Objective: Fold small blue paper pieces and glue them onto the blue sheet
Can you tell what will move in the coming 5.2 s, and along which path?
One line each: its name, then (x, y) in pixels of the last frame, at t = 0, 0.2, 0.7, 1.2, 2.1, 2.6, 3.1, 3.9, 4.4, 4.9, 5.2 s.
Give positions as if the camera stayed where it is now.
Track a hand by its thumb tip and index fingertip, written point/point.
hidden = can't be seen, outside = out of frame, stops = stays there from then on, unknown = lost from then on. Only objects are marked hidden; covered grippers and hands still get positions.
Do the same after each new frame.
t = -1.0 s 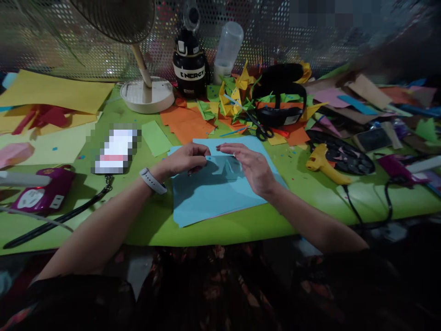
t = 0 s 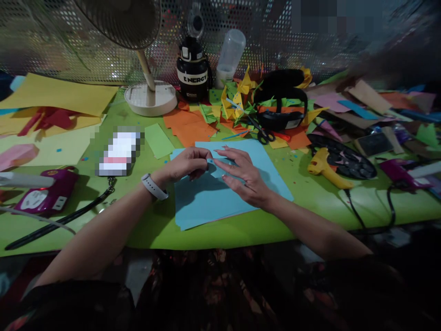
small folded blue paper piece: (218, 168) (218, 168) (218, 167) (218, 168) (222, 170) (226, 161) (229, 155) (227, 152) (227, 149) (224, 149) (217, 144)
yellow hot glue gun: (324, 165) (324, 165) (324, 165) (324, 165) (324, 165) (324, 165) (324, 165) (324, 165) (326, 162) (289, 137) (256, 143)
left hand: (208, 169)/(207, 168) (208, 169)/(207, 168) (208, 170)/(207, 168) (208, 171)/(206, 169) (221, 177)/(207, 176) (197, 128)/(196, 142) (220, 159)/(211, 144) (217, 154)/(209, 142) (218, 153)/(209, 140) (213, 151)/(205, 140) (213, 149)/(203, 139)
right hand: (224, 178)/(210, 162) (222, 179)/(210, 163) (222, 181)/(208, 164) (227, 175)/(213, 160) (226, 168)/(221, 146) (236, 156)/(235, 137) (236, 154)/(237, 134) (347, 162)/(348, 168) (325, 173)/(334, 157) (279, 160)/(277, 159) (249, 165)/(246, 165)

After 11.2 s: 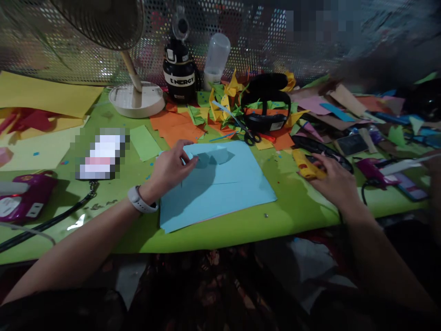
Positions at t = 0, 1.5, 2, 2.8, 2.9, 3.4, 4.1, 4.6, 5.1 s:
left hand: (197, 159)/(193, 145) (153, 114)/(148, 115) (153, 117)/(149, 118) (152, 118)/(150, 114) (153, 120)/(151, 115) (153, 122)/(154, 121) (191, 156)/(195, 150) (204, 166)/(204, 152) (207, 172)/(205, 164)
right hand: (306, 174)/(311, 155) (257, 178)/(257, 156) (157, 201)/(158, 173) (155, 201)/(157, 172) (153, 201)/(158, 174) (151, 199)/(153, 174) (227, 149)/(215, 150) (240, 143)/(226, 141) (238, 144)/(220, 146)

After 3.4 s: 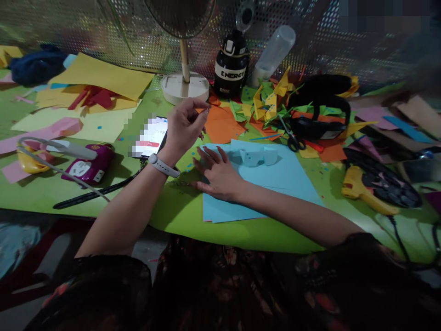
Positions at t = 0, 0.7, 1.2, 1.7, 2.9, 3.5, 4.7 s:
small folded blue paper piece: (258, 157) (258, 157) (258, 157) (259, 157) (259, 159) (258, 159) (264, 165)
left hand: (210, 110)/(209, 109) (236, 150)/(239, 145) (248, 162)/(246, 148) (251, 169)/(248, 161) (255, 171)/(250, 163) (253, 170)/(251, 162) (256, 177)/(250, 168)
right hand: (190, 185)/(193, 161) (287, 149)/(271, 147) (304, 145)/(284, 140) (302, 145)/(275, 145) (262, 181)/(253, 155) (257, 184)/(253, 155) (265, 166)/(261, 146)

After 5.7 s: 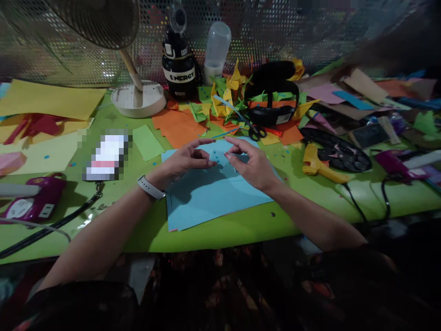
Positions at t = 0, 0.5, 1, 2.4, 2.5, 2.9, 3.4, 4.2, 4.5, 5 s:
small folded blue paper piece: (220, 158) (219, 157) (219, 157) (222, 153) (222, 153) (222, 151) (222, 151) (224, 146) (224, 143) (218, 148)
left hand: (214, 166)/(215, 142) (216, 164)/(217, 144) (215, 164)/(216, 144) (214, 161)/(215, 140) (214, 161)/(215, 140) (215, 161)/(214, 139) (216, 160)/(213, 138) (203, 143)/(203, 134) (206, 140)/(210, 149) (218, 148)/(213, 154)
right hand: (228, 155)/(223, 138) (227, 156)/(221, 139) (227, 156)/(222, 139) (224, 158)/(224, 133) (224, 159)/(224, 132) (227, 155)/(223, 134) (227, 156)/(223, 135) (232, 147)/(232, 129) (235, 143)/(233, 126) (226, 153)/(226, 133)

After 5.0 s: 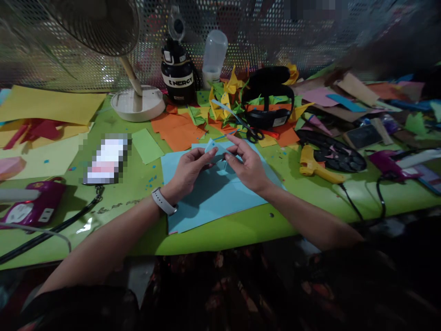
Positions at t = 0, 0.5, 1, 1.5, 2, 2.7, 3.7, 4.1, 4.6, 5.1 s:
small folded blue paper piece: (217, 151) (217, 151) (217, 152) (212, 151) (218, 160) (218, 162) (223, 162) (214, 167) (216, 170) (216, 170)
yellow hot glue gun: (313, 165) (313, 165) (313, 165) (313, 165) (313, 165) (312, 164) (328, 149) (250, 157) (243, 166) (243, 167)
left hand: (216, 151)/(212, 156) (212, 148)/(211, 153) (191, 133)/(194, 153) (202, 137)/(205, 147) (174, 108)/(178, 136) (217, 174)/(210, 155) (214, 165)/(212, 166) (208, 167)/(207, 169) stops
right hand: (225, 155)/(224, 135) (224, 156)/(224, 136) (228, 151)/(226, 134) (223, 153)/(210, 143) (242, 134)/(244, 141) (317, 178)/(323, 156) (311, 160)/(313, 155) (240, 173)/(240, 167) (234, 181)/(232, 171) (234, 181)/(232, 170)

